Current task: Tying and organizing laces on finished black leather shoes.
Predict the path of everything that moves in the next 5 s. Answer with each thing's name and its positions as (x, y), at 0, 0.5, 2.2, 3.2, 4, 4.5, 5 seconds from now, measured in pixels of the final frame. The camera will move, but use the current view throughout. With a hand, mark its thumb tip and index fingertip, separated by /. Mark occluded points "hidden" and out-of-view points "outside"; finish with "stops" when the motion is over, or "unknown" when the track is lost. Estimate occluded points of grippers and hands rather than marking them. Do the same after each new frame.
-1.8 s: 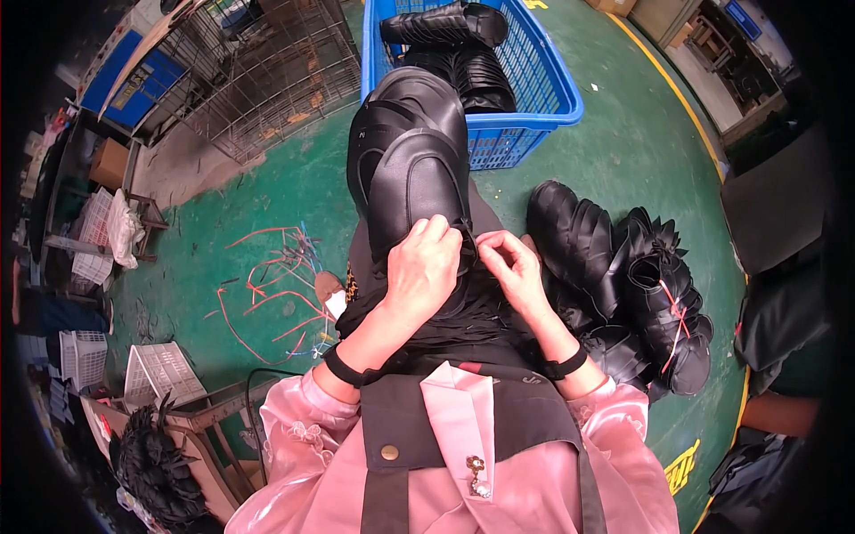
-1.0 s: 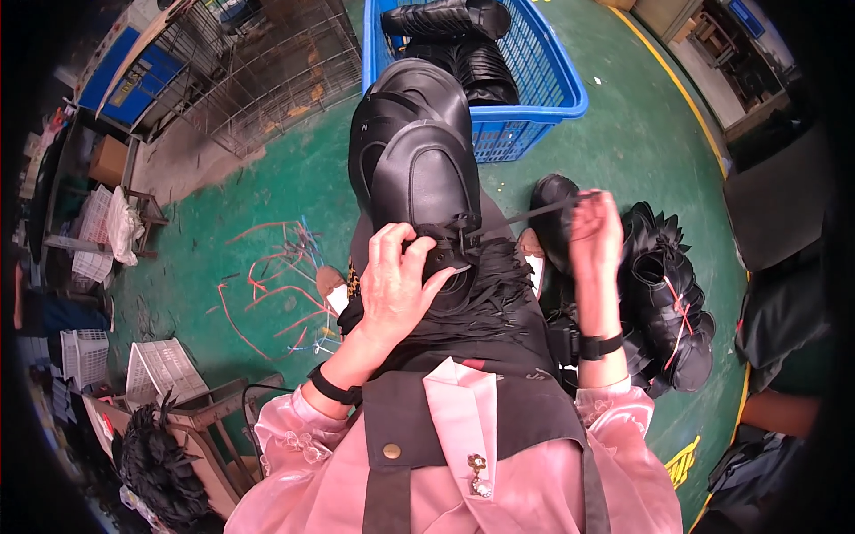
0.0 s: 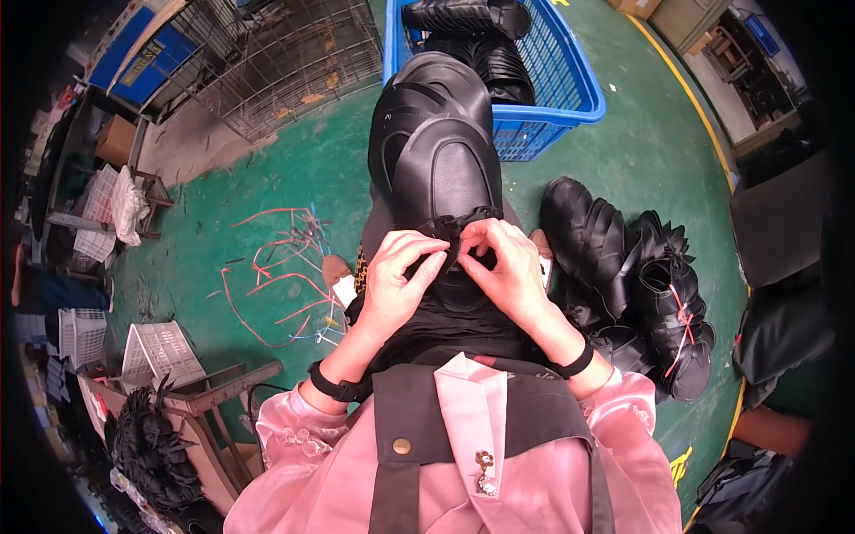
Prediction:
black shoelace: (453, 235) (428, 251) (455, 243) (462, 235) (459, 238) (470, 238) (472, 236)
left hand: (441, 261)/(440, 250) (312, 227)/(317, 223) (390, 247)/(386, 245) (448, 238)/(455, 225) (427, 237)/(434, 232) (454, 241)/(455, 252) (449, 218)/(450, 240)

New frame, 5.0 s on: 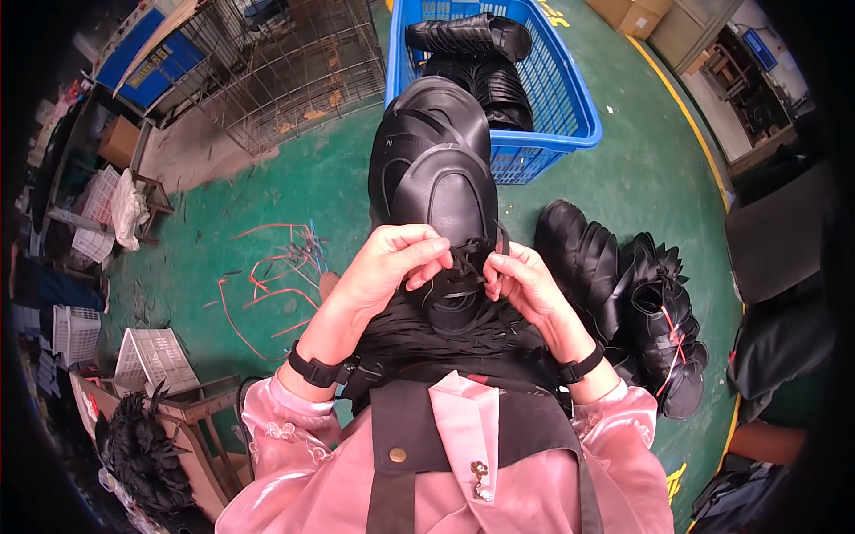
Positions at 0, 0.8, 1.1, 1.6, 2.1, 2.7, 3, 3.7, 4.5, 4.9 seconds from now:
black leather shoe upper: (448, 222) (447, 216) (450, 189) (448, 218) (448, 214) (449, 213) (449, 215) (453, 223) stops
black shoelace: (468, 262) (471, 257) (472, 256) (470, 260) (482, 251) (483, 253) (480, 257) (479, 287) stops
left hand: (446, 244)/(446, 265) (480, 261)/(494, 257) (453, 222)/(466, 197) (461, 259)/(448, 263) (472, 258)/(473, 255) (473, 272)/(477, 256) (470, 265)/(469, 260) (471, 298)/(463, 289) stops
right hand: (494, 255)/(496, 262) (473, 276)/(474, 267) (483, 262)/(487, 262) (483, 266)/(482, 261) (479, 270)/(476, 261) (482, 270)/(486, 264) (484, 275)/(490, 259) (482, 300)/(485, 288) (486, 302)/(483, 297) (486, 306)/(484, 296)

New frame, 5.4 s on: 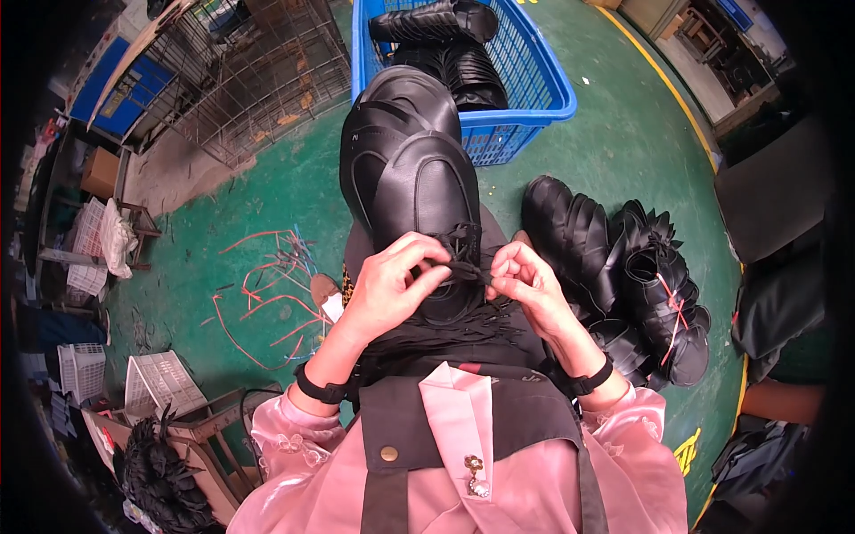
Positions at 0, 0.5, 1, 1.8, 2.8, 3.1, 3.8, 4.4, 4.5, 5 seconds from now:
black leather shoe upper: (429, 214) (446, 218) (415, 217) (282, 225) (267, 251) (268, 258) (282, 250) (283, 255) (284, 261) (299, 238)
black shoelace: (466, 270) (494, 269) (439, 254) (216, 252) (232, 250) (233, 257) (248, 247) (254, 253) (256, 258) (294, 226)
stack of laced black shoe uppers: (566, 236) (566, 236) (566, 236) (566, 236) (566, 236) (566, 236) (575, 230) (571, 215) stops
left hand: (443, 278)/(444, 260) (472, 282)/(474, 263) (419, 289)/(423, 246) (240, 255)/(223, 243) (234, 268)/(222, 259) (238, 274)/(225, 265) (252, 264)/(242, 255) (256, 268)/(251, 263) (259, 272)/(258, 272) (264, 249)/(254, 237)
right hand: (495, 284)/(495, 267) (480, 280)/(482, 261) (457, 268)/(461, 258) (538, 255)/(544, 236) (631, 301)/(640, 281) (603, 301)/(615, 287) (563, 277)/(590, 271) (568, 266)/(581, 246) (575, 266)/(583, 246) (595, 287)/(604, 264)

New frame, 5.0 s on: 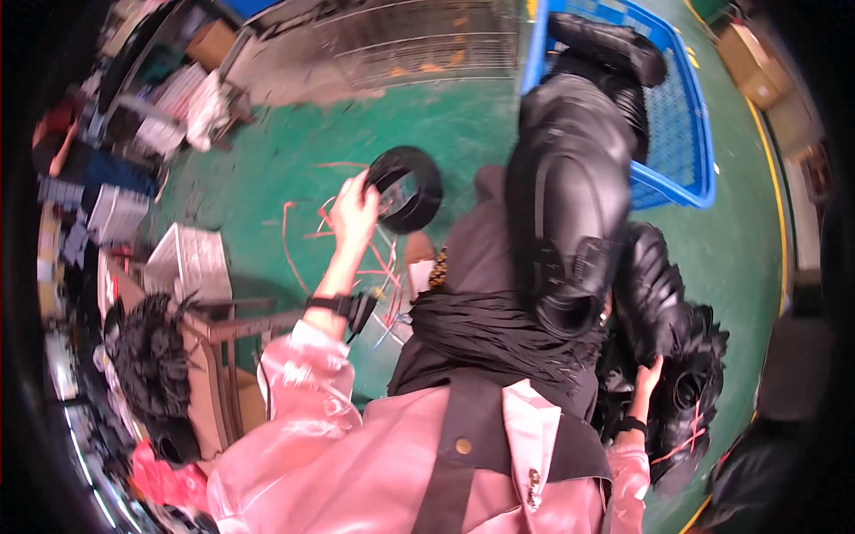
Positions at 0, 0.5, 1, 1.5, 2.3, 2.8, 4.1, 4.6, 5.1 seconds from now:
black leather shoe upper: (405, 190) (440, 164) (440, 164) (440, 164) hidden hidden hidden hidden hidden
black shoelace: (405, 176) (441, 165) (441, 165) (441, 165) hidden hidden hidden hidden hidden
stack of laced black shoe uppers: (649, 291) (667, 307) (685, 324) (703, 342) (649, 296) (646, 293) (645, 288) (640, 291) (642, 295)
left hand: (372, 189)/(365, 172) (388, 277)/(391, 275) (382, 269)/(381, 273) (380, 260)/(374, 258) (420, 198)/(426, 195) (447, 33)/(451, 24) (650, 209)/(658, 203) (598, 207)/(610, 197) (679, 290)/(681, 285)
right hand: (640, 366)/(657, 349) (658, 373)/(664, 366) (663, 383)/(666, 381) (657, 371)/(658, 375) (627, 363)/(644, 369) (622, 339)/(622, 353) (630, 320)/(628, 327) (612, 332)/(613, 338) (612, 323)/(611, 332)

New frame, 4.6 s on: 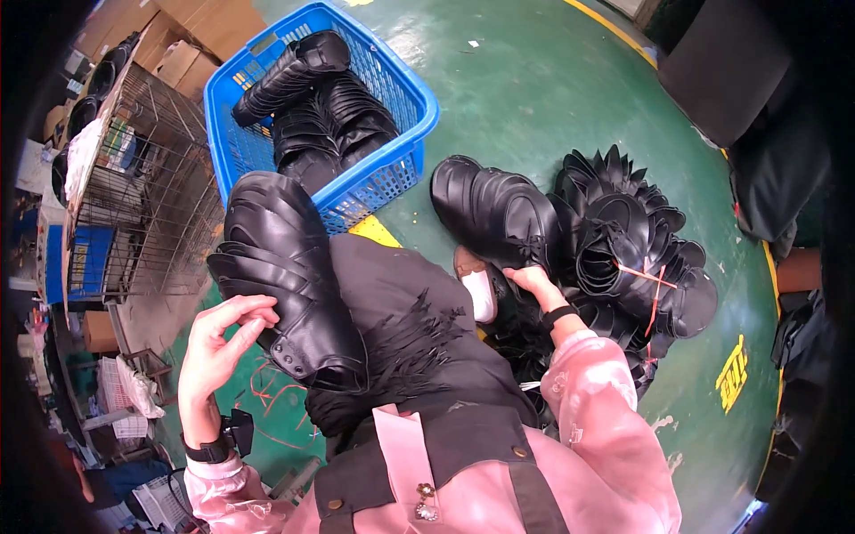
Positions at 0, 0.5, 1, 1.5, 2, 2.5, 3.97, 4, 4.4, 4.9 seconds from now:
stack of laced black shoe uppers: (498, 216) (503, 217) (496, 212) (478, 208) (482, 215) (474, 210) (474, 204) (477, 204) (522, 167) (437, 54)
left hand: (265, 322)/(271, 300) (412, 272)/(422, 256) (525, 270)/(540, 255) (502, 277)/(509, 251) (509, 279)/(529, 261) (495, 282)/(514, 246) (478, 269)/(498, 238) (480, 265)/(500, 235) (498, 175)/(518, 151) (350, 9)/(371, 2)
right hand: (504, 274)/(517, 272) (495, 270)/(508, 272) (497, 270)/(501, 263) (494, 295)/(495, 289) (538, 214)/(534, 222) (513, 217)/(499, 222) (499, 184)/(495, 210) (505, 183)/(505, 209) (575, 144)/(558, 148) outside

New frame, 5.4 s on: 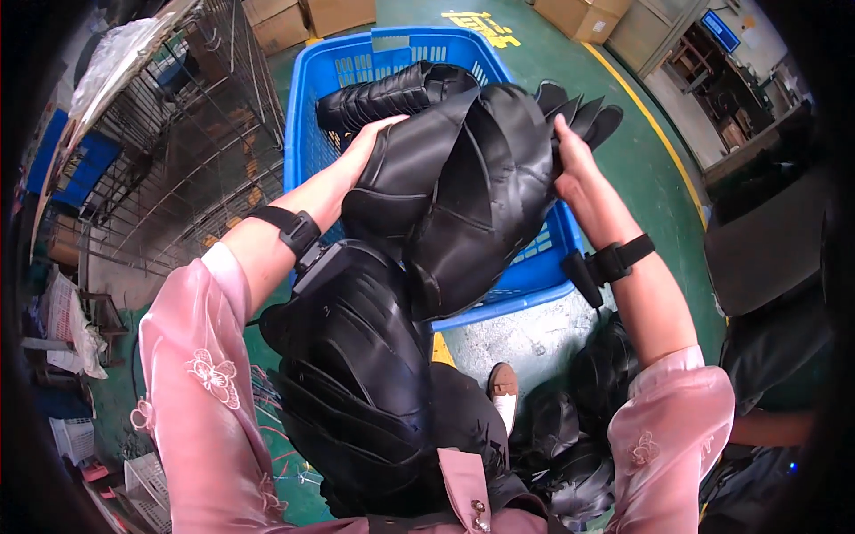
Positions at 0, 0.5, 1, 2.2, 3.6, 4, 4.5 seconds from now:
stack of unlaced black shoe uppers: (358, 374) (358, 374) (358, 374) (358, 374) (382, 372) (399, 352) (452, 340)
stack of laced black shoe uppers: (461, 187) (444, 219) (430, 245) (440, 235) (408, 252) stops
left hand: (405, 119)/(419, 126) (390, 184)/(403, 188) (364, 256)/(364, 238) (372, 155)/(379, 151) (282, 450)/(295, 413) (353, 448)/(302, 395) (427, 457)/(356, 396)
right hand: (556, 113)/(530, 122) (499, 161)/(487, 182) (432, 261)/(442, 270) (446, 221)/(453, 221) (433, 260)/(435, 257) (425, 318)/(435, 282) (495, 348)/(479, 331)

